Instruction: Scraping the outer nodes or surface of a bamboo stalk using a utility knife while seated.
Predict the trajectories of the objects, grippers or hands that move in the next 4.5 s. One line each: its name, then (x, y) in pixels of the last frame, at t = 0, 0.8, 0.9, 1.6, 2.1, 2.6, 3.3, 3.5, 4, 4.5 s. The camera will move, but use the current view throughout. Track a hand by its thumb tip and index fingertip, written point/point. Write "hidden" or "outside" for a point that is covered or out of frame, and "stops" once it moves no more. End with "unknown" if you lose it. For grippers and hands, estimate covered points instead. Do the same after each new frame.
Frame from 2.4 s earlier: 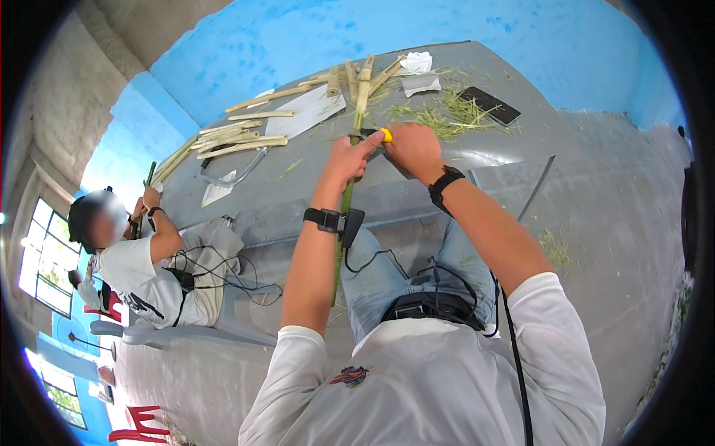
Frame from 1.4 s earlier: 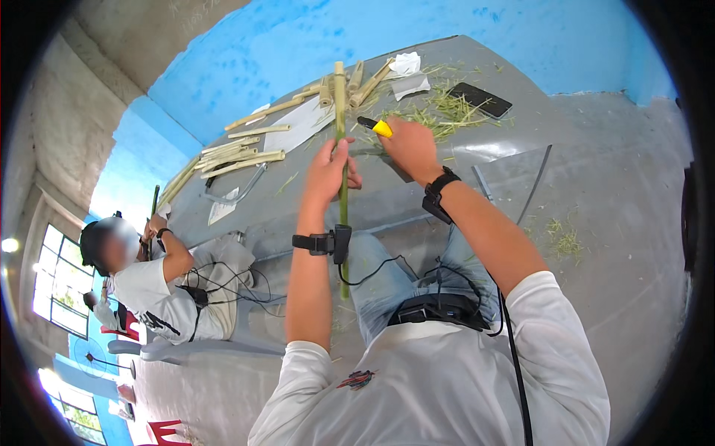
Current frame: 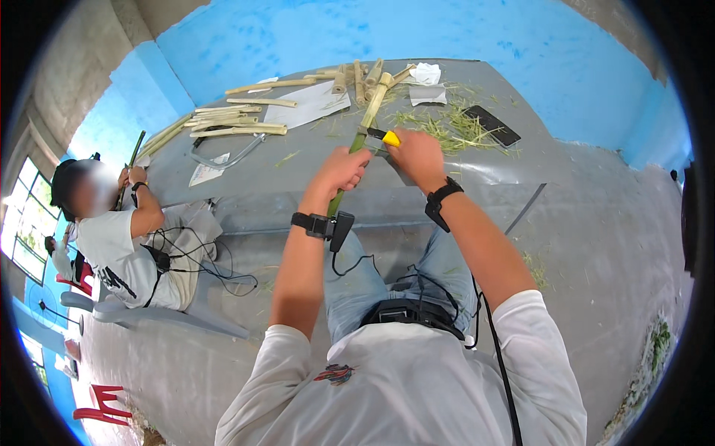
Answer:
green bamboo stalk, partly scraped: (359, 142) (364, 132) (368, 127) (360, 136) (352, 145) (358, 142) stops
yellow and black utility knife: (391, 138) (399, 129) (394, 130) (389, 136) (396, 130) (390, 130) (388, 138) (401, 121) (391, 143) (407, 121)
left hand: (371, 155)/(360, 165) (361, 135)/(364, 148) (363, 132)/(365, 151) (368, 142)/(359, 155) (359, 153)/(355, 169) (364, 153)/(353, 163) (368, 150)/(357, 160) (364, 150)/(354, 161) (370, 152)/(358, 161) (370, 154)/(357, 163)
right hand: (386, 145)/(397, 141) (393, 135)/(403, 131) (391, 137)/(401, 134) (388, 142)/(395, 139) (392, 136)/(401, 133) (390, 141)/(399, 138) (389, 146)/(397, 143) (398, 130)/(408, 127) (390, 152)/(397, 146) (402, 129)/(413, 129)

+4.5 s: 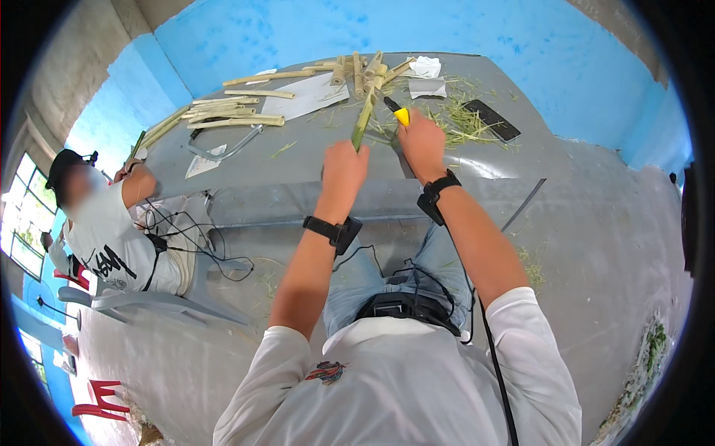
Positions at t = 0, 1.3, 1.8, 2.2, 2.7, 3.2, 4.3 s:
green bamboo stalk, partly scraped: (357, 136) (369, 133) (376, 133) (373, 133) (378, 131) (378, 130) (354, 134)
yellow and black utility knife: (401, 115) (399, 136) (420, 120) (414, 114) (411, 129) (411, 124) (390, 127)
left hand: (363, 147)/(351, 157) (365, 155)/(363, 157) (373, 152)/(369, 155) (370, 154)/(366, 156) (375, 153)/(371, 157) (375, 152)/(368, 155) (362, 144)/(354, 161)
right hand: (397, 123)/(407, 123) (401, 146)/(412, 142) (418, 128)/(428, 125) (415, 120)/(423, 119) (412, 135)/(421, 133) (409, 135)/(420, 130) (391, 134)/(400, 130)

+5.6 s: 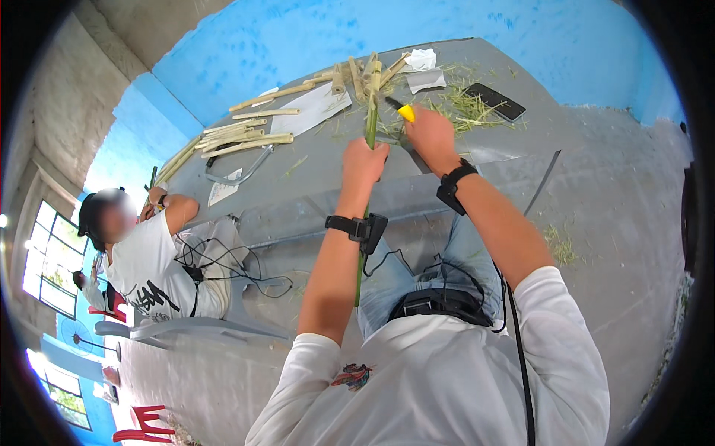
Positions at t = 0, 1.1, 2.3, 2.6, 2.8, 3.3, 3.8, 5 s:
green bamboo stalk, partly scraped: (371, 134) (372, 127) (369, 143) (361, 142) (362, 139) (369, 134) (368, 136) (355, 162)
yellow and black utility knife: (407, 113) (398, 136) (399, 133) (404, 119) (401, 131) (398, 132) (396, 134) (401, 122)
left hand: (382, 146)/(376, 158) (382, 147)/(373, 159) (379, 152)/(369, 163) (372, 153)/(366, 169) (373, 151)/(368, 164) (383, 144)/(376, 153) (384, 143)/(377, 152) (374, 167)/(362, 177)
right hand: (405, 120)/(413, 118) (401, 144)/(403, 137) (400, 138)/(405, 135) (403, 129)/(410, 124) (397, 137)/(407, 130) (395, 140)/(406, 135) (397, 142)/(402, 136) (400, 129)/(408, 125)

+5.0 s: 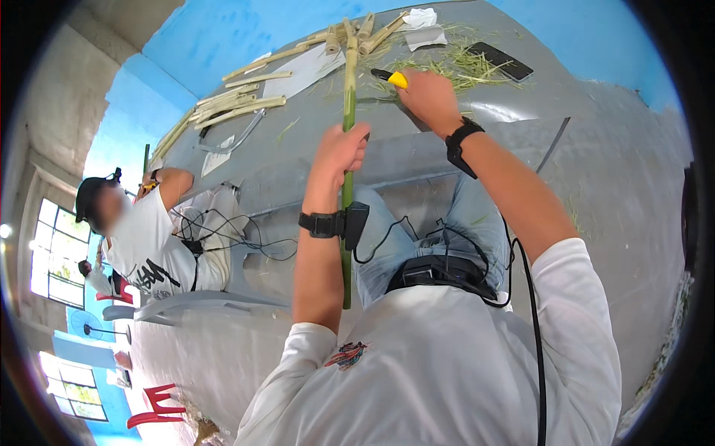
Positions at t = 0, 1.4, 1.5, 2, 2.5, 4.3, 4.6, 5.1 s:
green bamboo stalk, partly scraped: (349, 120) (358, 101) (361, 98) (361, 115) (357, 109) (359, 111) (353, 114) (360, 109)
yellow and black utility knife: (398, 79) (395, 87) (391, 89) (392, 87) (389, 97) (391, 86) (395, 86) (393, 80)
left hand: (369, 125)/(357, 136) (375, 109)/(369, 122) (380, 105)/(373, 116) (378, 124)/(370, 137) (374, 114)/(368, 126) (367, 117)/(356, 128) (362, 122)/(350, 131) (367, 109)/(357, 123)
right hand: (397, 86)/(405, 83) (394, 93)/(401, 87) (393, 97)/(399, 90) (395, 95)/(394, 84) (393, 101)/(395, 95) (392, 92)/(401, 87) (397, 94)/(406, 90) (397, 90)/(403, 82)

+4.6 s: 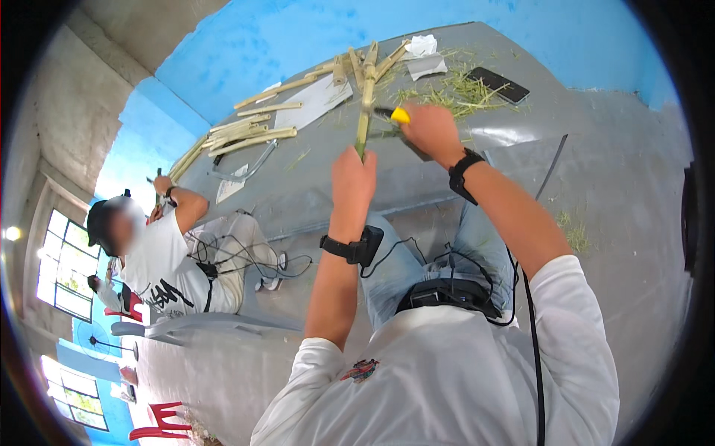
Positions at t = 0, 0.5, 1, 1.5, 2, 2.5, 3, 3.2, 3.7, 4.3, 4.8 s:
green bamboo stalk, partly scraped: (361, 145) (367, 140) (365, 131) (365, 133) (357, 147) (358, 137) (362, 121) (376, 124) (368, 128) (364, 136) (331, 159)
yellow and black utility knife: (400, 116) (398, 110) (396, 120) (398, 120) (422, 84) (411, 104) (404, 113) (404, 113) (400, 117) (399, 111) (402, 99)
left hand: (369, 153)/(359, 162) (374, 140)/(365, 153) (372, 138)/(360, 147) (374, 134)/(362, 142) (366, 148)/(359, 159) (371, 139)/(365, 145) (374, 118)/(368, 115) (388, 118)/(378, 129) (388, 116)/(373, 143) (377, 123)/(369, 159) (343, 149)/(337, 183)
right hand: (402, 124)/(410, 120) (402, 119)/(408, 112) (398, 129)/(405, 121) (400, 128)/(406, 121) (415, 92)/(425, 92) (401, 110)/(412, 106) (399, 120)/(409, 114) (401, 121)/(410, 113) (400, 125)/(408, 116) (402, 122)/(409, 113) (403, 110)/(413, 104)

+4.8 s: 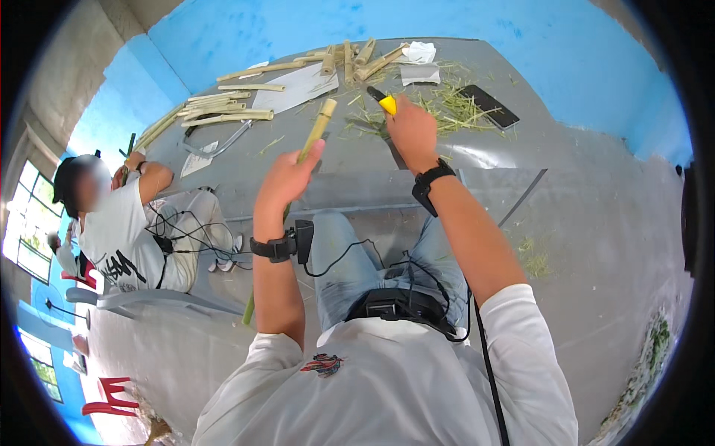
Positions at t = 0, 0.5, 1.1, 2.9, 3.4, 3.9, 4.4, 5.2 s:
green bamboo stalk, partly scraped: (304, 153) (323, 147) (339, 132) (335, 122) (339, 135) (348, 131) (342, 129) (345, 125)
yellow and black utility knife: (388, 105) (388, 114) (385, 118) (394, 116) (381, 125) (398, 106) (383, 123) (399, 109)
left hand: (318, 145)/(305, 178) (341, 142)/(323, 166) (346, 130)/(340, 144) (331, 120)/(344, 147) (359, 130)/(351, 142) (364, 122)/(347, 151) (361, 122)/(348, 150) (360, 119)/(352, 143)
right hand: (386, 115)/(397, 112) (380, 121)/(395, 117) (363, 118)/(391, 125) (371, 114)/(393, 122) (360, 130)/(390, 131) (375, 104)/(400, 115) (361, 125)/(389, 128) (378, 102)/(399, 117)

